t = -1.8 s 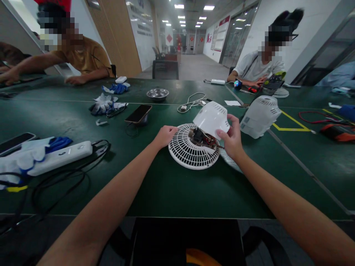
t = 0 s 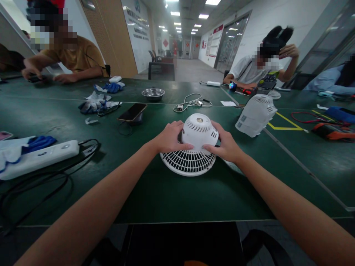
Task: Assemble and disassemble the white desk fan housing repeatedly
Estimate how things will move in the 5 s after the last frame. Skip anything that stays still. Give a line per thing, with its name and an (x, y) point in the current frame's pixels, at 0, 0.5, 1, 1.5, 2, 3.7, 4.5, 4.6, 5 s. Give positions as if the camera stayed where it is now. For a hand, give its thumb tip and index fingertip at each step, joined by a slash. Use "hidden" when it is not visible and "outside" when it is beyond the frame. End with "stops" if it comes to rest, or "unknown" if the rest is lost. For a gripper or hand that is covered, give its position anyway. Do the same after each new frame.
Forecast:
white round fan grille with motor: (188, 151) (188, 150) (187, 150) (194, 146) (194, 145) (200, 129) (191, 126) stops
small white domed motor cover: (199, 132) (199, 131) (198, 132) (201, 133) (200, 134) hidden (235, 127) stops
long white vented fan housing: (256, 115) (256, 115) (256, 115) (256, 115) (256, 115) (256, 115) (259, 114) (261, 112) (272, 99)
left hand: (193, 148)/(193, 128) (192, 147)/(192, 128) (191, 148)/(191, 128) (198, 156)/(197, 112) (197, 154)/(199, 116) (185, 128)/(183, 128) (180, 126)/(177, 127) stops
right hand: (203, 147)/(205, 120) (200, 147)/(204, 121) (199, 149)/(204, 119) (208, 152)/(209, 120) (208, 153)/(206, 122) unknown

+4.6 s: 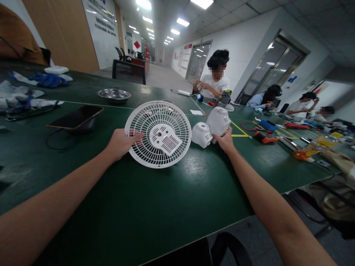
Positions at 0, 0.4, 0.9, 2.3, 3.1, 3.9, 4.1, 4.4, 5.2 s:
white round fan grille with motor: (158, 134) (159, 134) (159, 134) (158, 135) (159, 134) (161, 134) (160, 134) (161, 133) (154, 150)
small white domed motor cover: (201, 134) (201, 134) hidden hidden (201, 120) (184, 129) stops
long white vented fan housing: (220, 122) (227, 111) (216, 118) (227, 122) (222, 125) stops
left hand: (144, 135)/(141, 136) (144, 136)/(141, 136) (144, 136)/(141, 136) (144, 136)/(142, 136) (144, 135)/(142, 135) (144, 135)/(143, 134) (144, 134)/(142, 134) (142, 130)/(142, 133) (138, 129)/(140, 134)

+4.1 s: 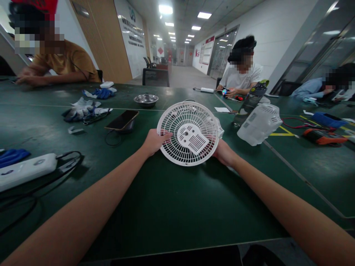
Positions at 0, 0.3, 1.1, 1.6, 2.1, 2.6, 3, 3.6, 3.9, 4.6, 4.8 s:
white round fan grille with motor: (187, 134) (188, 133) (182, 149) stops
right hand: (209, 133)/(203, 139) (206, 135)/(198, 138) (198, 152)/(200, 139) (203, 146)/(204, 143) (203, 144)/(201, 144) (204, 144)/(203, 144) (205, 144)/(205, 145) (203, 144)/(203, 145) (204, 142)/(203, 144) stops

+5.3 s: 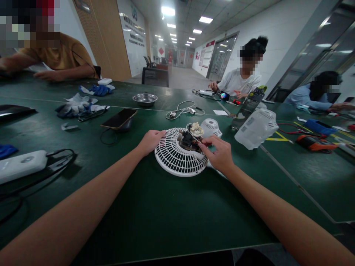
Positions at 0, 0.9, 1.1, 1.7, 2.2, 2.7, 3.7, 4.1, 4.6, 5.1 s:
right hand: (201, 144)/(202, 145) (200, 143)/(203, 147) (201, 142)/(202, 148) (202, 141)/(204, 150) (203, 141)/(203, 146) (203, 141)/(203, 143) (198, 142)/(193, 128) (200, 136)/(195, 132) (204, 136)/(200, 129) (204, 134)/(203, 126)

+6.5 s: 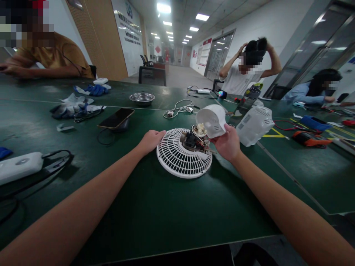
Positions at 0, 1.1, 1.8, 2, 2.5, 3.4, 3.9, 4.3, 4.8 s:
small white domed motor cover: (211, 121) (196, 133) (194, 136) (194, 136) (193, 134) stops
left hand: (167, 131)/(163, 143) (181, 149)/(181, 127) (183, 153)/(182, 132) (184, 152)/(182, 133) (183, 151)/(181, 134) (183, 150)/(182, 134) (183, 149)/(181, 135) (184, 147)/(182, 134) (185, 150)/(182, 134)
right hand: (225, 124)/(215, 123) (202, 150)/(207, 121) (202, 152)/(205, 123) (201, 152)/(205, 122) (201, 148)/(202, 123) (198, 148)/(199, 125) (198, 148)/(199, 125) (197, 148)/(199, 125) (195, 149)/(198, 125)

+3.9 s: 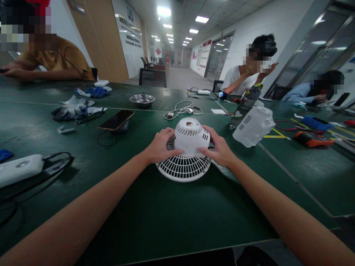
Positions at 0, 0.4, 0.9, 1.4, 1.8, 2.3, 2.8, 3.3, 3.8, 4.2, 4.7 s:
white round fan grille with motor: (183, 156) (183, 155) (183, 155) (182, 155) (184, 150) (185, 149) (186, 150) (186, 150) (185, 149) (186, 149) (187, 147)
left hand: (183, 151)/(181, 137) (184, 149)/(182, 136) (185, 152)/(182, 136) (185, 152)/(182, 136) (181, 153)/(179, 121) (181, 157)/(184, 121) (181, 158)/(184, 124) (184, 153)/(184, 126) (182, 147)/(181, 123) (182, 146)/(183, 124) (180, 145)/(182, 124)
right hand: (198, 150)/(198, 126) (197, 150)/(199, 126) (195, 151)/(197, 127) (194, 153)/(200, 130) (195, 155)/(200, 127) (194, 159)/(195, 126) (195, 159)/(193, 129) (191, 156)/(199, 125) (190, 150)/(192, 125) (194, 144)/(195, 124) (198, 141)/(197, 121)

